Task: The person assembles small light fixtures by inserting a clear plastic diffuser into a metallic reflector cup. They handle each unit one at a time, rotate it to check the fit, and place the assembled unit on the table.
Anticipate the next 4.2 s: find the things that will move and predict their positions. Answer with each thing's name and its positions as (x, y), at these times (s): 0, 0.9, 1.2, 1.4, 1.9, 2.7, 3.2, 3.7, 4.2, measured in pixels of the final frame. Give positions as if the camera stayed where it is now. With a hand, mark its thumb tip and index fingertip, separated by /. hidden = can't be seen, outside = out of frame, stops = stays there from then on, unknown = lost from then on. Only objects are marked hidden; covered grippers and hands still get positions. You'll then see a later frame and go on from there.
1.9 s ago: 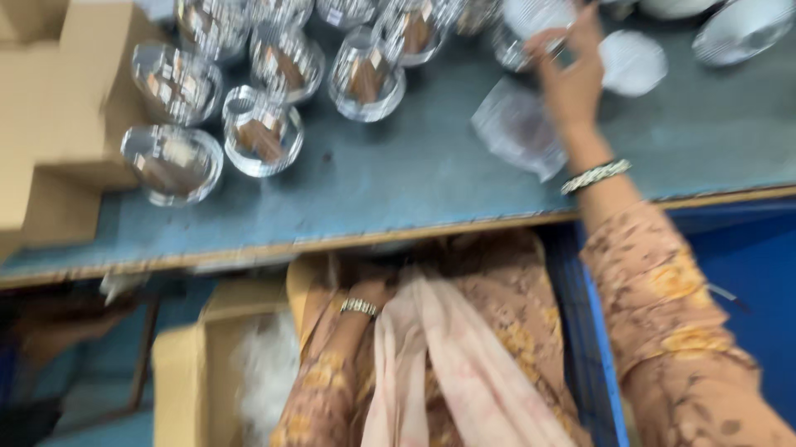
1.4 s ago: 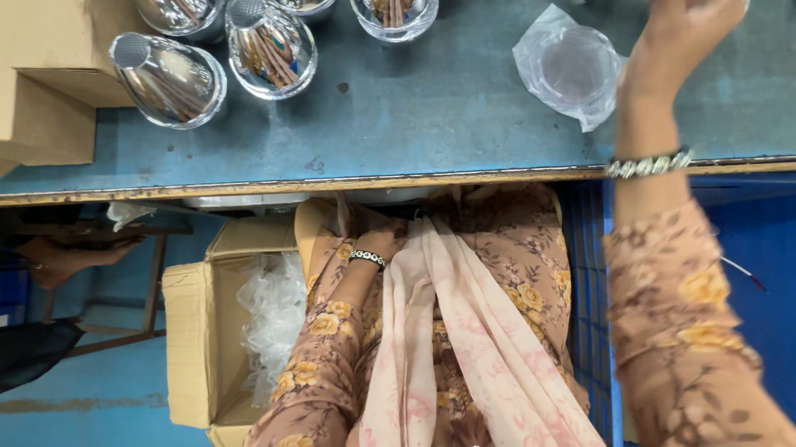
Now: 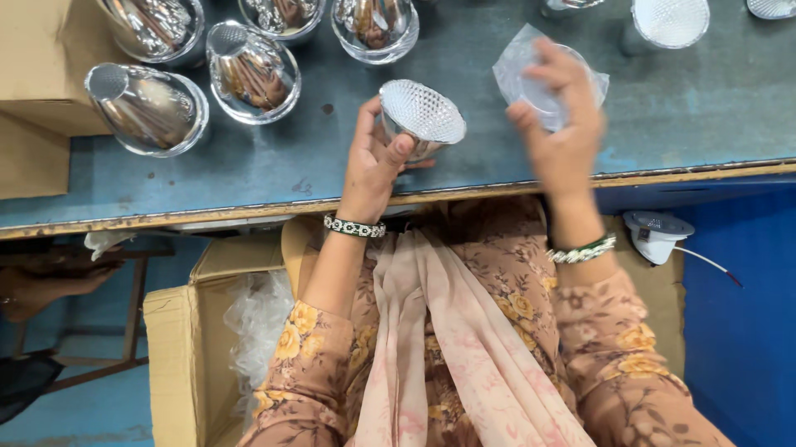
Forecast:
small faceted silver reflector cup: (419, 119) (424, 125) (419, 125) (402, 122) (348, 109) (399, 130) (396, 127) (406, 131) (390, 129)
clear round plastic diffuser: hidden (560, 82) (592, 50) (511, 98) (506, 133) (537, 85) (537, 82) (536, 83) (523, 76)
left hand: (406, 139)/(397, 96) (415, 146)/(402, 98) (408, 148)/(395, 101) (387, 144)/(380, 105) (311, 127)/(352, 101) (377, 153)/(372, 113) (371, 159)/(367, 112) (385, 160)/(375, 116) (371, 164)/(358, 118)
right hand: (502, 114)/(522, 79) (532, 107)/(588, 46) (549, 109)/(614, 49) (498, 153)/(534, 74) (518, 156)/(500, 87) (600, 92)/(516, 65) (598, 97)/(513, 76) (594, 102)/(509, 84) (581, 100)/(497, 83)

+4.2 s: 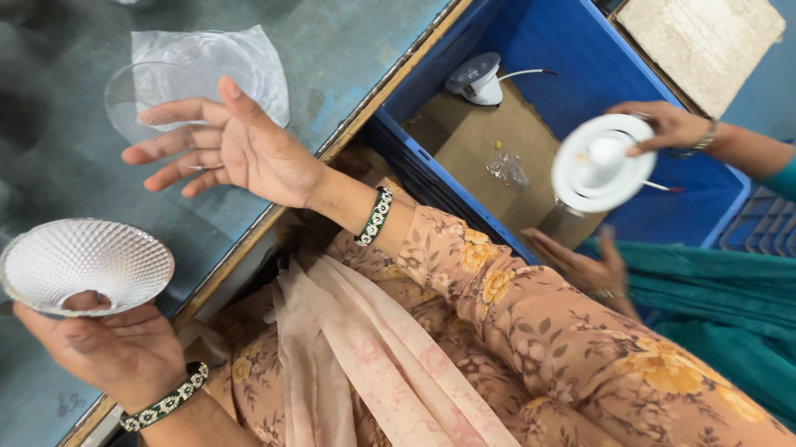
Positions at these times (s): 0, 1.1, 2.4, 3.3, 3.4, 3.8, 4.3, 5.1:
small faceted silver reflector cup: (87, 268) (87, 269) (91, 268) (134, 272) (141, 263) (113, 242) (127, 250) (129, 256)
clear round plastic diffuser: (158, 103) (152, 110) (148, 107) (155, 124) (155, 126) (158, 132) (176, 157) (172, 179)
left hand: (74, 342)/(52, 280) (81, 341)/(53, 278) (75, 350)/(89, 315) (118, 282)/(114, 247) (125, 276)/(119, 239) (100, 286)/(81, 240) (108, 304)/(91, 249) (115, 305)/(93, 256)
right hand: (237, 79)/(153, 124) (231, 87)/(148, 131) (234, 89)/(147, 128) (168, 159)/(124, 155) (171, 154)/(125, 149) (205, 132)/(153, 146) (214, 144)/(164, 154) (197, 188)/(157, 175)

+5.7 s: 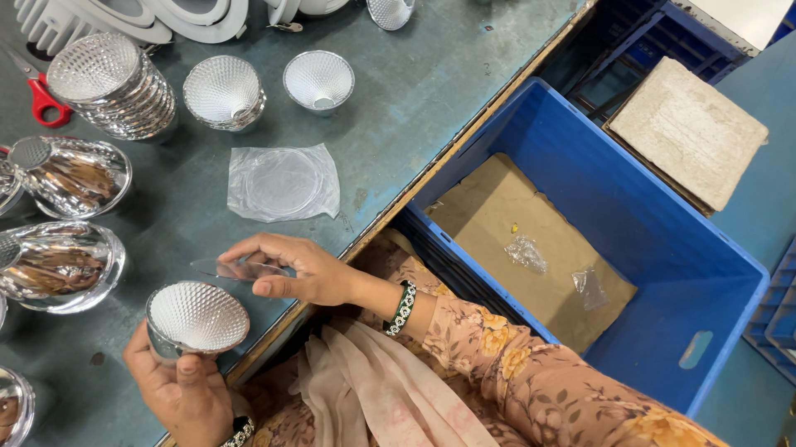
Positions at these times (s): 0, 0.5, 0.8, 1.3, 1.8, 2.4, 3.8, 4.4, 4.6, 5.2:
small faceted silver reflector cup: (195, 320) (224, 302) (221, 322) (243, 292) (234, 301) (228, 298) (217, 310) (218, 318) (221, 319) (220, 329)
clear round plastic diffuser: (241, 269) hidden hidden hidden hidden (270, 261) (267, 262) (262, 267) (262, 265) (239, 295)
left hand: (183, 364)/(164, 323) (231, 325)/(192, 294) (233, 342)/(199, 309) (258, 317)/(232, 266) (246, 331)/(217, 282) (245, 313)/(200, 278) (232, 333)/(188, 293) (238, 340)/(189, 298) (244, 338)/(191, 296) (260, 358)/(190, 311)
right hand: (256, 291)/(231, 262) (292, 258)/(260, 208) (291, 263)/(268, 203) unknown

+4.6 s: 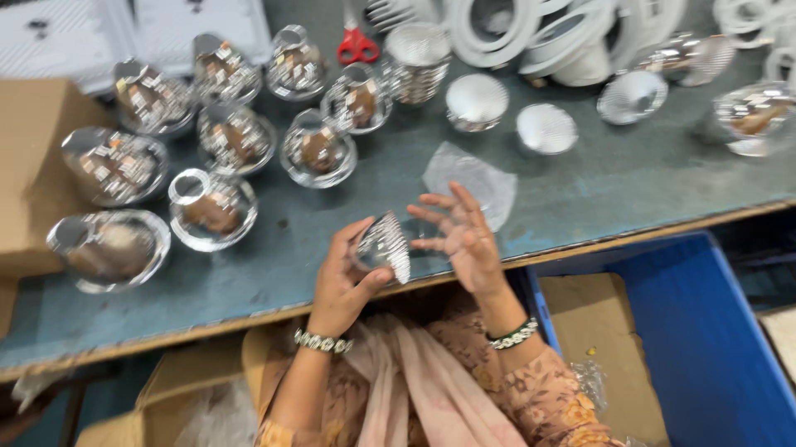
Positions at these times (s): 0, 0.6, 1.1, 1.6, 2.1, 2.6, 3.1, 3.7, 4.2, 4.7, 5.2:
small faceted silver reflector cup: (381, 247) (388, 252) (386, 252) (384, 258) (381, 257) (376, 244) (363, 247) (353, 246) (358, 246) (361, 247) (370, 253)
clear round plastic diffuser: (438, 227) (422, 236) (417, 244) (407, 251) (401, 251) (397, 238) (377, 240) (355, 240) (360, 240) (367, 241) (373, 242)
left hand: (391, 270)/(368, 219) (400, 291)/(379, 226) (396, 294)/(379, 232) (395, 295)/(379, 232) (393, 292)/(375, 228) (387, 282)/(363, 219) (384, 283)/(348, 204) (374, 264)/(334, 217) (385, 273)/(335, 221) (388, 273)/(341, 221) (380, 271)/(355, 234)
right hand: (468, 235)/(452, 180) (433, 275)/(416, 210) (426, 283)/(415, 222) (410, 291)/(402, 227) (402, 292)/(397, 222) (398, 280)/(395, 208) (389, 263)/(384, 231) (361, 278)/(356, 240) (372, 274)/(370, 242) (379, 270)/(383, 244) (390, 262)/(389, 241)

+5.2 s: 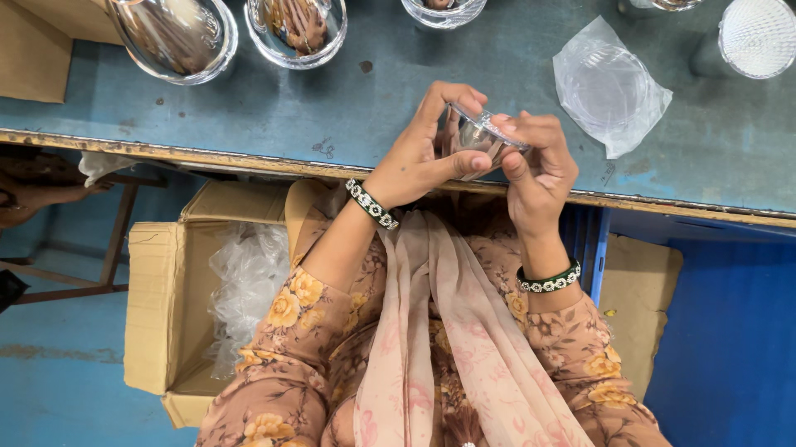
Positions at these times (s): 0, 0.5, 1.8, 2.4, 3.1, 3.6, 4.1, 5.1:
small faceted silver reflector cup: (480, 140) (479, 144) (471, 121) (478, 110) (477, 119) (479, 118) (481, 119) (511, 106)
clear round plastic diffuser: (489, 128) (489, 130) (482, 108) (483, 101) (484, 93) (487, 92) (489, 94) hidden
left hand: (485, 165)/(469, 111) (486, 158)/(470, 111) (482, 151)/(462, 78) (459, 107)/(463, 71) (464, 114)/(453, 84) (462, 111)/(452, 80) (475, 114)/(453, 81) (492, 152)/(466, 83)
right hand: (504, 159)/(506, 134) (496, 163)/(508, 132) (486, 144)/(504, 125) (513, 132)/(510, 109) (517, 132)/(515, 129) (510, 135)/(512, 122) (451, 173)/(509, 100) (488, 162)/(533, 94)

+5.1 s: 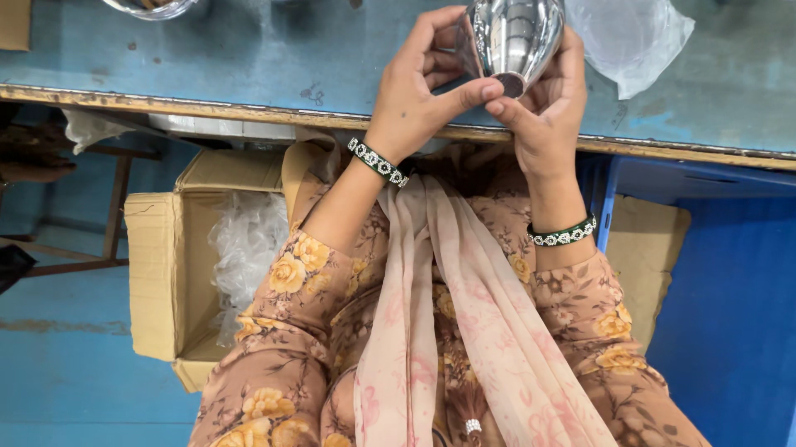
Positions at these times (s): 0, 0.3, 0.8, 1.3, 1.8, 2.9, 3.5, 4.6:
small faceted silver reflector cup: (514, 37) (511, 42) (513, 48) (510, 61) (505, 49) outside stops
clear round plastic diffuser: hidden hidden hidden (514, 21) (512, 36) outside stops
left hand: (493, 92)/(463, 14) (489, 91)/(464, 15) (491, 109)/(457, 29) (493, 115)/(456, 38) (484, 113)/(458, 2) (481, 84)/(469, 23) (474, 77)/(467, 36) (485, 83)/(488, 72)
right hand: (489, 104)/(538, 25) (486, 103)/(539, 25) (498, 114)/(546, 24) (519, 115)/(537, 36) (508, 92)/(535, 27) outside (652, 20)/(669, 14) (586, 45)/outside

